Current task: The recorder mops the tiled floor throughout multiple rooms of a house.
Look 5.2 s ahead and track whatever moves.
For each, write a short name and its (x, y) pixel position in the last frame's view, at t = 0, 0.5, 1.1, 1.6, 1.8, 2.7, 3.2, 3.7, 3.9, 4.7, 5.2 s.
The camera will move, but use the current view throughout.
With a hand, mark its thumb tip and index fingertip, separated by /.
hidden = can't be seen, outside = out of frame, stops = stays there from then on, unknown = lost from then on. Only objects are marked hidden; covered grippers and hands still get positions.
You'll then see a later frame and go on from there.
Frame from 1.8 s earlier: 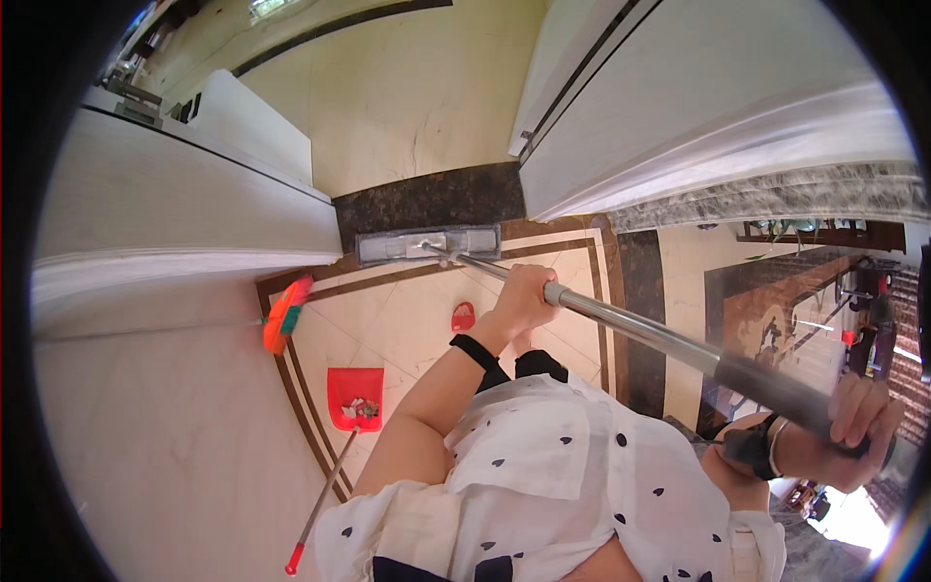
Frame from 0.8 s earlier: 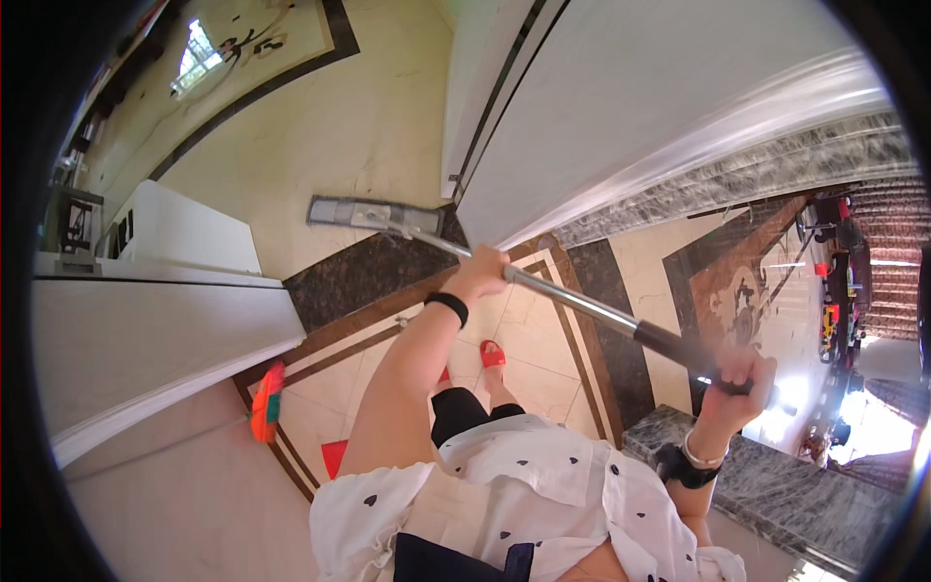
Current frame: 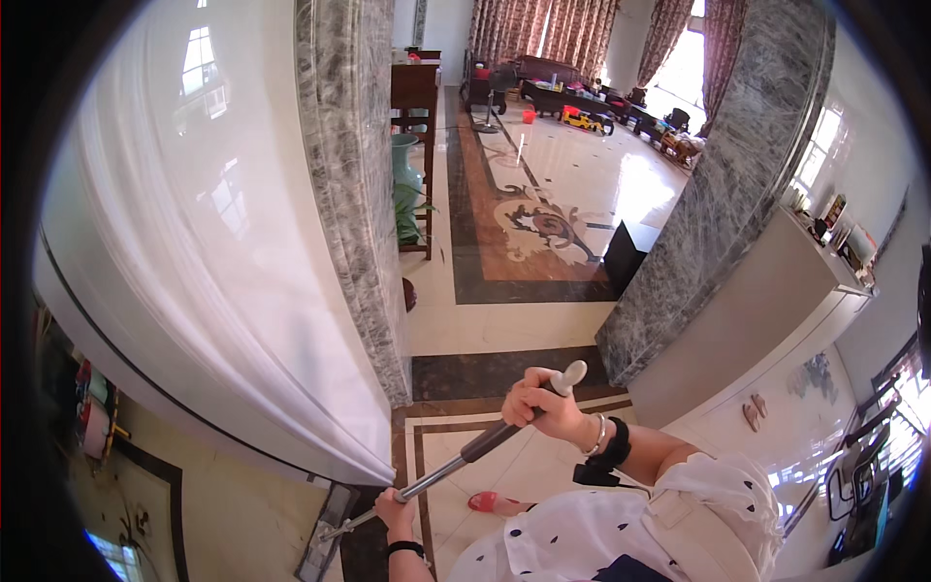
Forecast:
grey flat mop with metal pole: (412, 490) (435, 502) (425, 484) (413, 512) (411, 525) (459, 570) outside (503, 473) (504, 455) (523, 486) (515, 424)
left hand: (404, 493)/(400, 497) (430, 507)/(427, 507) (432, 479)/(430, 478) (428, 499)/(418, 498) (423, 505)/(414, 508) (461, 546)/(445, 546) (461, 581)/(454, 577) (493, 467)/(483, 459) (495, 460)/(487, 449) (518, 467)/(510, 473) (519, 444)/(509, 447)
right hand: (526, 398)/(545, 403) (572, 395)/(587, 404) (601, 382)/(608, 395) (531, 316)/(552, 324) (476, 311)/(499, 310) (486, 325)/(497, 313) (472, 493)/(477, 475) (604, 242)/(599, 233) (619, 214)/(618, 213) (631, 241)/(647, 249) unknown

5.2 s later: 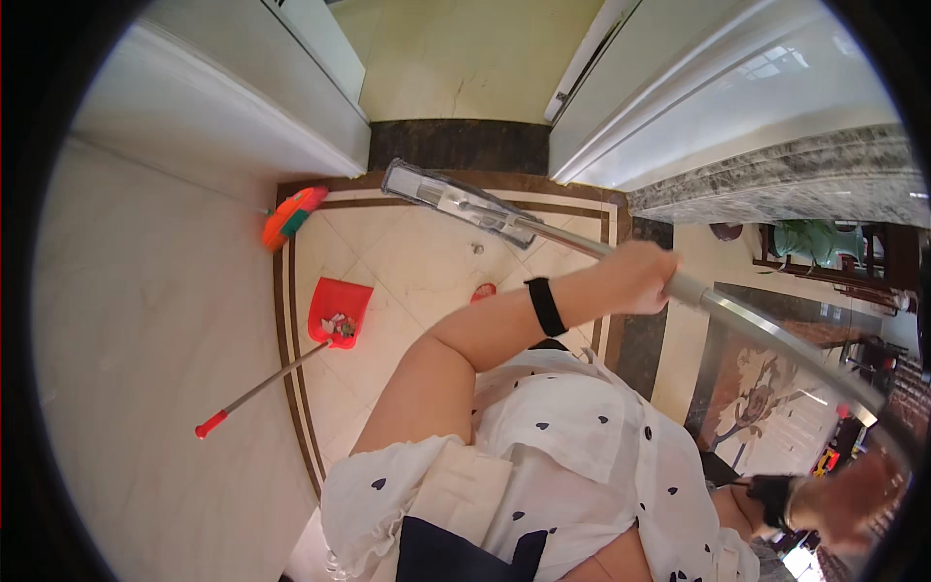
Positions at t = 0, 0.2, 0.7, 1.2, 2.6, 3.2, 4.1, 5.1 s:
grey flat mop with metal pole: (688, 290) (705, 184) (202, 364) (264, 474) outside outside hidden (495, 493)
left hand: (662, 291)/(662, 278) (696, 206)/(691, 191) (277, 292)/(274, 302) (273, 409)/(286, 428) outside outside outside (452, 493)/(466, 462)

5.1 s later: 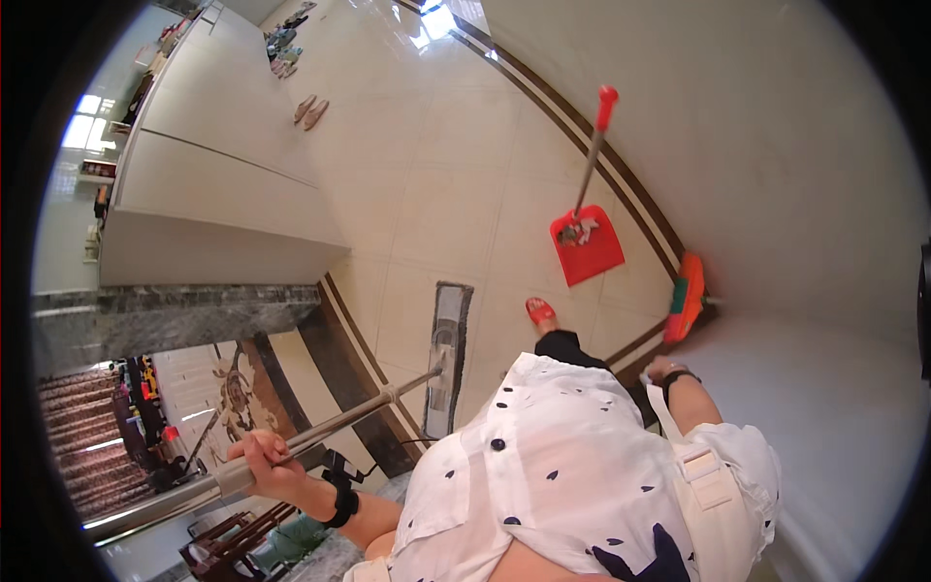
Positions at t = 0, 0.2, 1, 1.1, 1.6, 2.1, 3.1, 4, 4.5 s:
grey flat mop with metal pole: (233, 476) (194, 404) (257, 37) (295, 4) outside outside outside outside outside
left hand: (244, 435)/(257, 453) (205, 366)/(218, 387) (274, 31)/(274, 37) (308, 0)/(309, 5) outside (438, 5)/(436, 4) outside outside outside
right hand: (652, 377)/(651, 378) (584, 269)/(583, 277) (576, 150)/(577, 156) (566, 113)/(567, 118) unknown

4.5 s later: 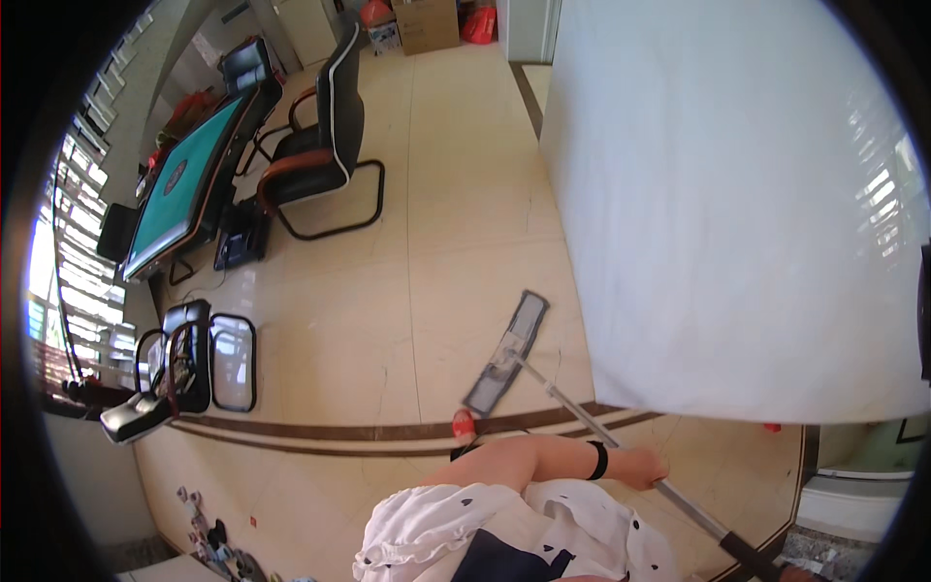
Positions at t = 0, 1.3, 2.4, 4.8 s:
grey flat mop with metal pole: (666, 489) (486, 69) (514, 8) (614, 21)
left hand: (647, 484)/(650, 478) (507, 122)/(505, 117) (527, 44)/(527, 41) (608, 19)/(614, 17)

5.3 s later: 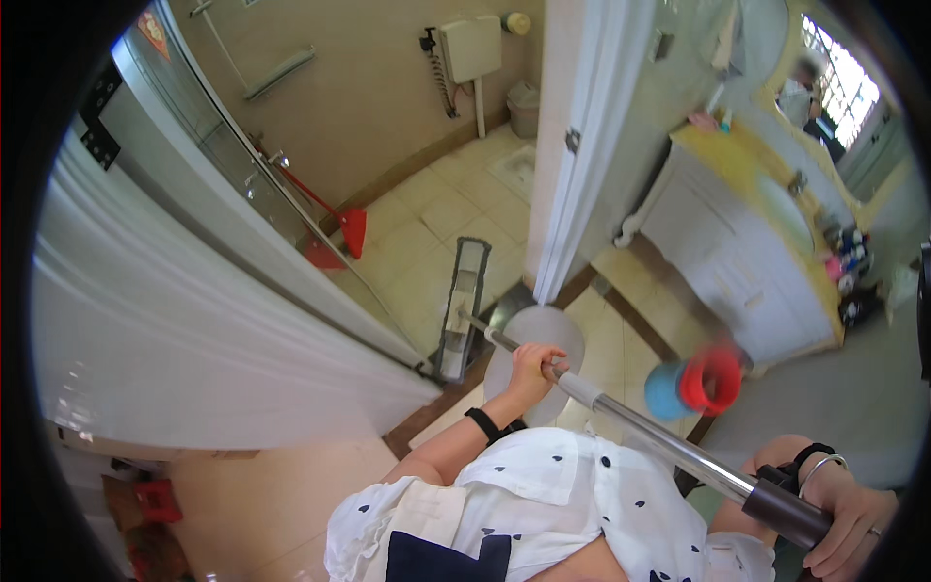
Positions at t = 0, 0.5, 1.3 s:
grey flat mop with metal pole: (579, 388) (531, 193) (419, 113)
left hand: (559, 367)/(560, 360) (524, 236)/(532, 232) (445, 164)/(447, 163)

